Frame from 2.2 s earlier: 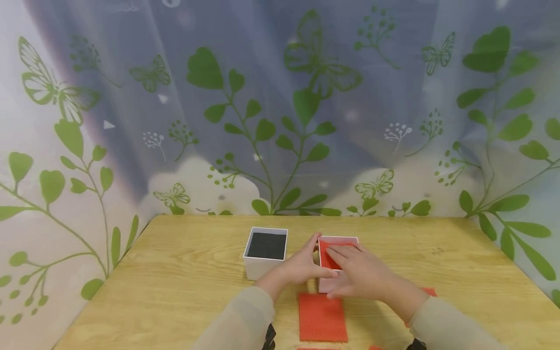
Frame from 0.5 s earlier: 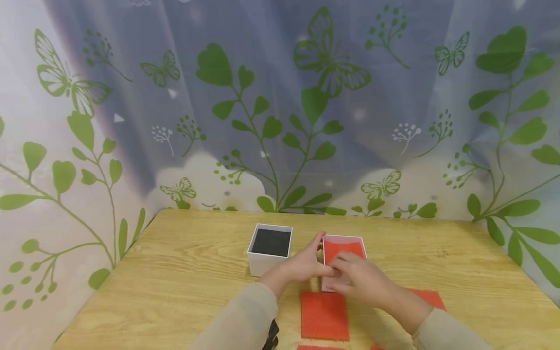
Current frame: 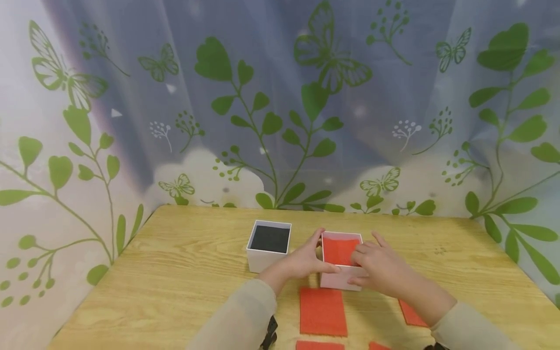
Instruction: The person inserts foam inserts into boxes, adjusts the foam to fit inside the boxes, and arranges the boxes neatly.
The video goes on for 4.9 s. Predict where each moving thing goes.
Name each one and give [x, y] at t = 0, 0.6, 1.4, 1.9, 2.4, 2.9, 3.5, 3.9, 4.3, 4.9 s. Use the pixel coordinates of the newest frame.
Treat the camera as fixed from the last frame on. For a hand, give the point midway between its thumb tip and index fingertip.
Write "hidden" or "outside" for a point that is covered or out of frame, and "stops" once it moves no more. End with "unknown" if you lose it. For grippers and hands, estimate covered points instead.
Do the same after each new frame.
right hand: [350, 272] [347, 265] [345, 260] [342, 268] [340, 271] [321, 259] [328, 262] [339, 269] [356, 267] [382, 280]

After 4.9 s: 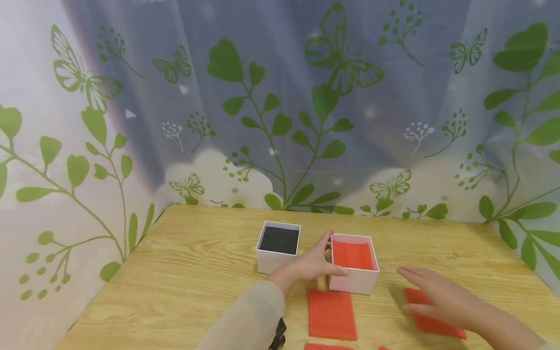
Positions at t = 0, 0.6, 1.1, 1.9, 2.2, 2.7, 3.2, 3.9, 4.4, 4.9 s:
red foam square: [433, 314] [433, 314] [433, 314] [435, 309] [436, 305] [436, 303] [432, 293] [437, 275] hidden [389, 266]
right hand: [392, 284] [416, 302] [419, 303] [415, 302] [413, 299] [415, 304] [418, 288] [419, 273] [397, 271] [367, 266]

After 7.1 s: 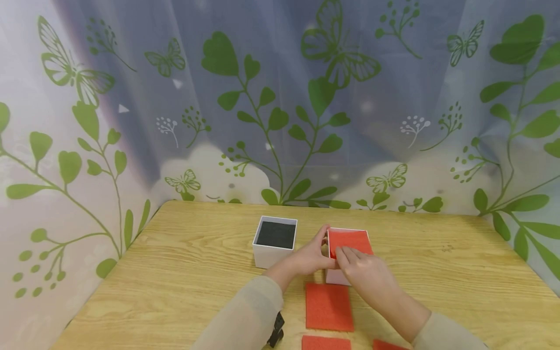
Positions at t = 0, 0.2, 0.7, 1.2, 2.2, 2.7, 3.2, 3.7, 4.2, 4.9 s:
right hand: [339, 251] [339, 251] [341, 251] [358, 250] [349, 253] [338, 255] [333, 257] [333, 261] [328, 253] [327, 253]

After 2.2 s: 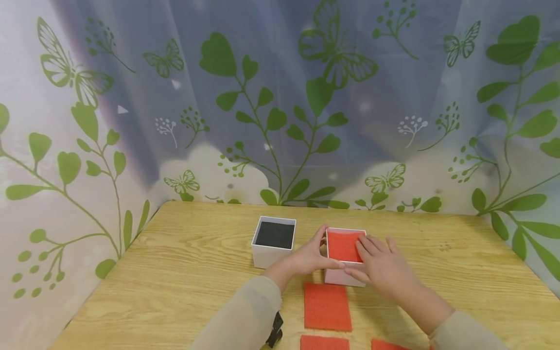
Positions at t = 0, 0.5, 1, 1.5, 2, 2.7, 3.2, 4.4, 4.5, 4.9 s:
right hand: [348, 253] [336, 255] [331, 257] [331, 261] [327, 253] [326, 253] [326, 253] [347, 256] [347, 256] [359, 266]

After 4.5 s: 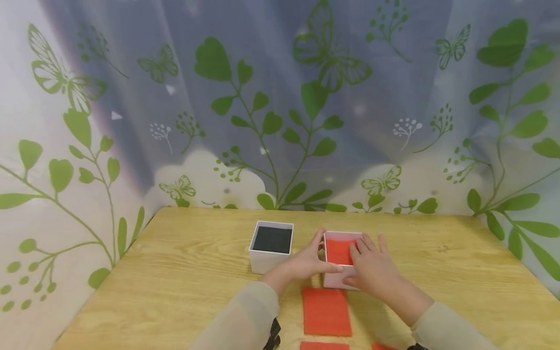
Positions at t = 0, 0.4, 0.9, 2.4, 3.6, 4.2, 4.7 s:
right hand: [345, 259] [357, 269] [348, 269] [342, 262] [329, 269] [332, 270] [337, 269]

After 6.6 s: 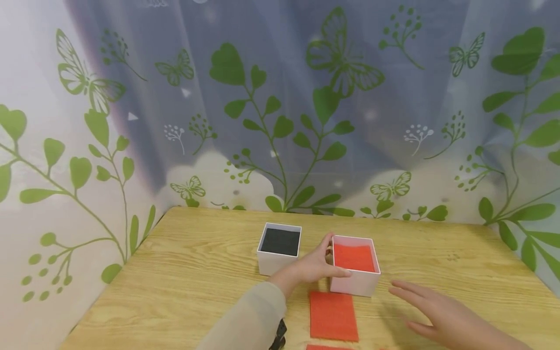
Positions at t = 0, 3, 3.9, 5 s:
red foam square: hidden hidden [421, 335] [409, 305]

